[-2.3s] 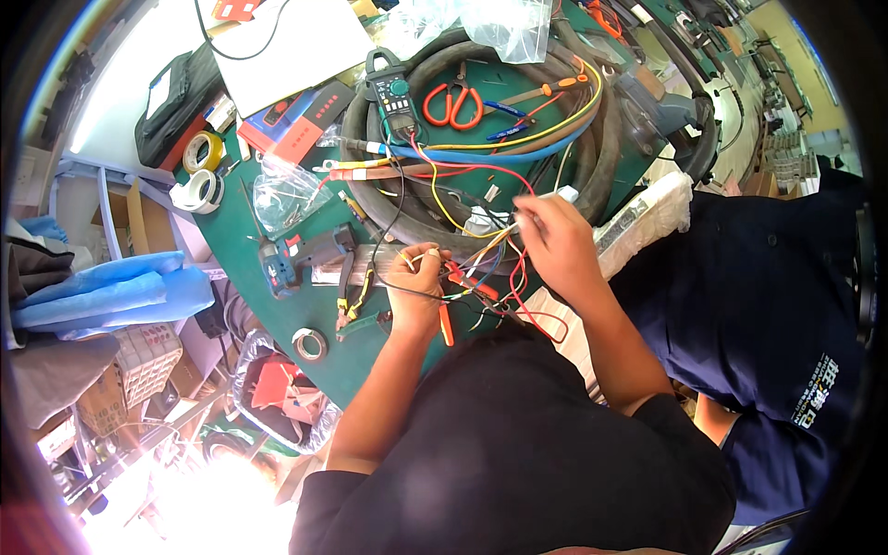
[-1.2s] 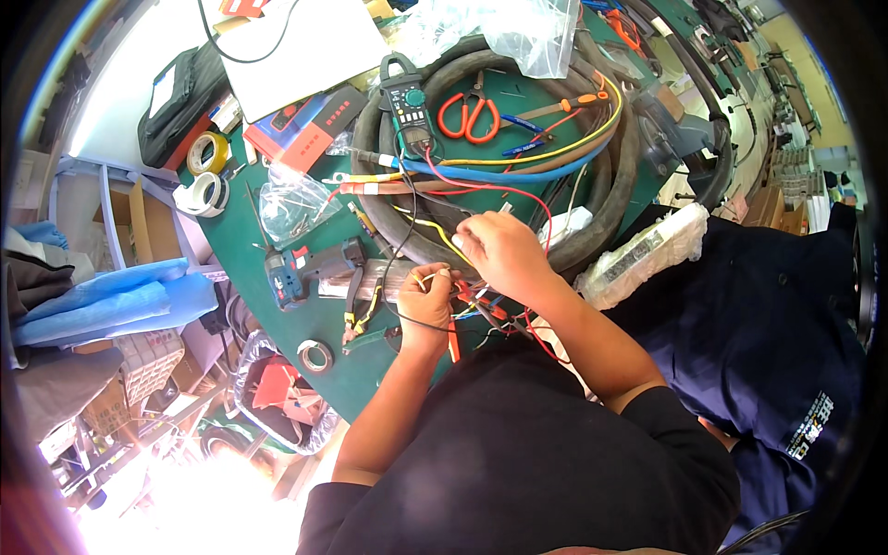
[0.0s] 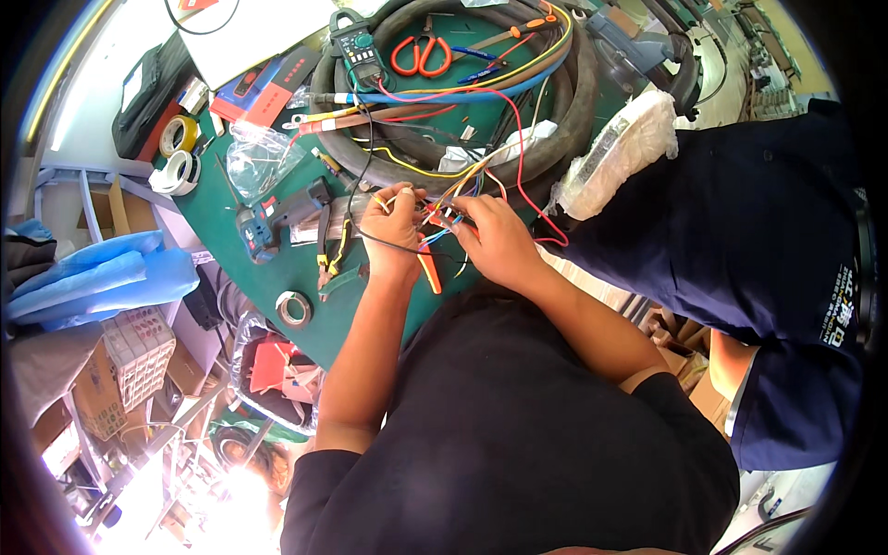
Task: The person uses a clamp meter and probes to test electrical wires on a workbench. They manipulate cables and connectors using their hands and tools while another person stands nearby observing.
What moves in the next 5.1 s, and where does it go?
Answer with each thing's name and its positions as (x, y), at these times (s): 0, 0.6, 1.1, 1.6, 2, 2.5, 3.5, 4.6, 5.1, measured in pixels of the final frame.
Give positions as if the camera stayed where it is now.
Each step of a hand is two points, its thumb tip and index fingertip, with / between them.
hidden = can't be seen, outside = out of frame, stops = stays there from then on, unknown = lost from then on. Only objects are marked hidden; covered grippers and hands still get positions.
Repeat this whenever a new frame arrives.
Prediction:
bundle of thin colored wires: (455, 198) (458, 206) (463, 200) (464, 201) (464, 200) (466, 196) (463, 196) (473, 191) (472, 189)
black test probe: (455, 212) (475, 220) (538, 256) (519, 258) (502, 259) (505, 249) (497, 246) (523, 272) (523, 275)
red test probe: (440, 219) (449, 227) (457, 227) (463, 229) (459, 226) (458, 228) (460, 227) (468, 233) (466, 234)
left hand: (407, 188)/(405, 187) (409, 187)/(408, 184) (405, 182)/(404, 181) (406, 180)/(409, 178) (406, 179)/(407, 178) (407, 180)/(408, 178) (415, 182)/(416, 178) (444, 181)/(445, 178) (442, 180)/(443, 177)
right hand: (459, 230)/(458, 203) (468, 226)/(459, 224) (521, 203)/(501, 213) (503, 223)/(488, 230) (494, 231)/(484, 240) (501, 219)/(488, 223) (491, 213)/(478, 214) (472, 223)/(467, 225) (470, 225)/(468, 233)

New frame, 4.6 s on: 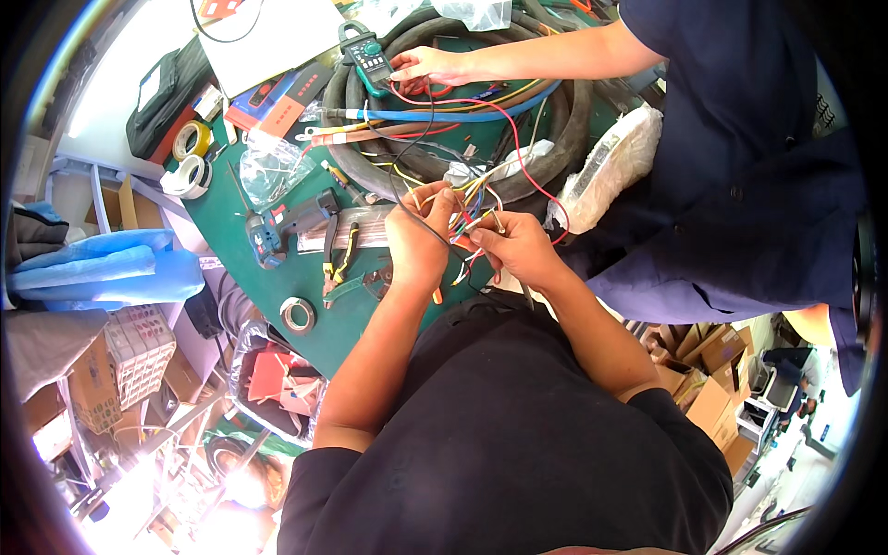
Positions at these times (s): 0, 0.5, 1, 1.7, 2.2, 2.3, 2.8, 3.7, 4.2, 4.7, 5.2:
black test probe: (520, 280) (521, 282) (520, 281) (523, 282) (525, 285) (525, 284) (526, 285) (526, 283) (494, 260) stops
left hand: (448, 192)/(448, 190) (446, 191)/(446, 189) (446, 191)/(445, 190) (446, 194)/(446, 194) (446, 196)/(446, 194) (445, 196)/(445, 193) (446, 197)/(447, 194) (444, 204)/(449, 201) (436, 198)/(441, 196) (429, 193)/(435, 192) (430, 192)/(434, 190)
right hand: (473, 233)/(468, 236) (471, 235)/(469, 243) (471, 237)/(469, 245) (470, 237)/(470, 246) (471, 240)/(469, 244) (471, 239)/(469, 244) (470, 243)/(471, 250) (475, 245)/(471, 247) (474, 257)/(471, 228) (483, 240)/(477, 232) (484, 241)/(480, 235)

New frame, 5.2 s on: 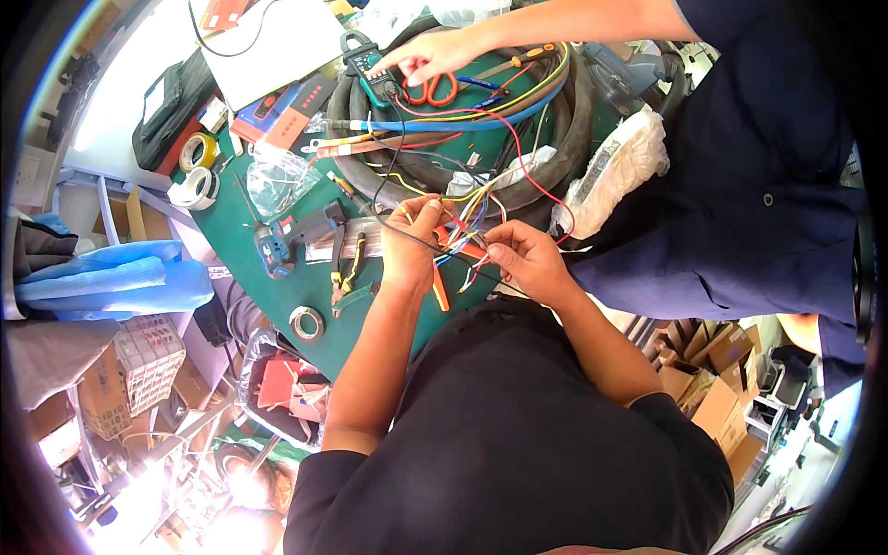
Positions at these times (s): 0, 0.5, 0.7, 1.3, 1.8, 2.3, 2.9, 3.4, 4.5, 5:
black test probe: (497, 264) (496, 258) (497, 259) (495, 259) (491, 262) (486, 262) stops
red test probe: (469, 250) (469, 248) (470, 250) (476, 247) (468, 245) (456, 243) stops
left hand: (435, 202)/(439, 200) (437, 200)/(441, 199) (438, 203)/(443, 202) (445, 200)/(449, 199) (414, 206)/(416, 200) (424, 203)/(419, 205) (435, 212)/(436, 205) (441, 213)/(442, 207) (432, 206)/(433, 208) (430, 211)/(430, 210)

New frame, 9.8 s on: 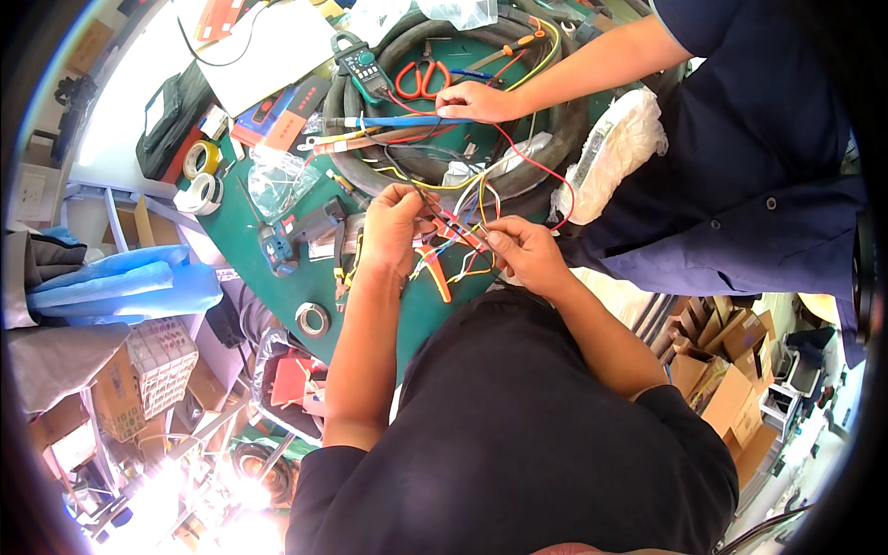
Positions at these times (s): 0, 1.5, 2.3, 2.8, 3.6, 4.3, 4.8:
black test probe: (477, 239) (473, 244) (481, 247) (490, 261) (488, 257) (480, 259) (486, 255)
red test probe: (461, 232) (459, 230) (464, 234) (483, 254) (490, 263) (474, 246) (463, 238)
left hand: (421, 195)/(424, 194) (423, 201)/(429, 201) (426, 209)/(433, 191) (449, 239)/(454, 224) (456, 241)/(454, 243) (453, 241)/(452, 237) (431, 242)/(434, 233)

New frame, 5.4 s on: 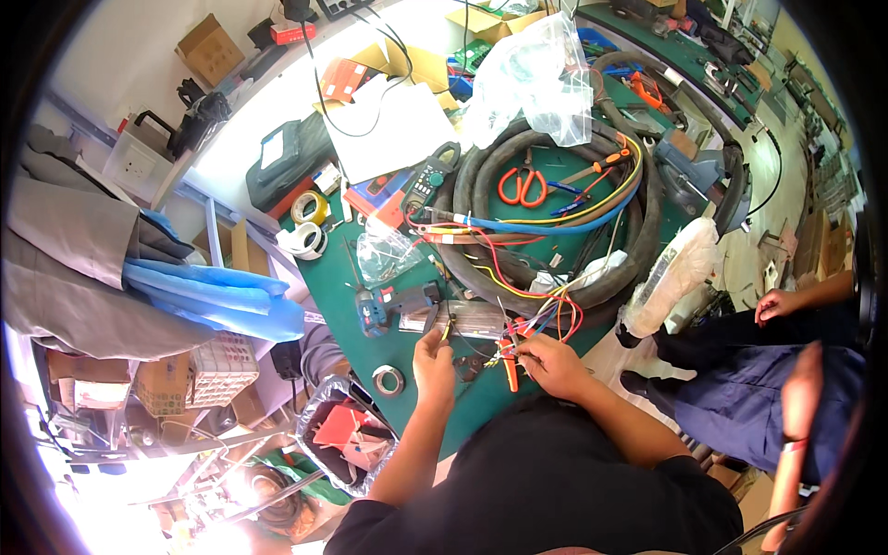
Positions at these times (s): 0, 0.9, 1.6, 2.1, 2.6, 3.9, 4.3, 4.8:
bundle of thin colored wires: (542, 314) (532, 331) (534, 337) (536, 334) (539, 334) (540, 328) stops
black test probe: (534, 358) (564, 356) (565, 351) (566, 357) (570, 357) (572, 356) (560, 357) (560, 357)
red test probe: (518, 337) (507, 361) (504, 361) (505, 363) (506, 364) (506, 361) (507, 365) (509, 372)
left hand: (447, 350)/(440, 333) (410, 267)/(396, 253) (372, 190)/(341, 175) (393, 185)/(366, 167) (407, 176)/(383, 148) (451, 219)/(442, 240) (476, 309)/(468, 335) (497, 350)/(490, 363)
right hand: (522, 360)/(519, 354) (505, 368)/(502, 363) (505, 366)/(502, 363) (507, 369)/(503, 365) (508, 369)/(505, 365) (510, 370)/(507, 363) (514, 374)/(515, 370) (523, 394)/(520, 382)

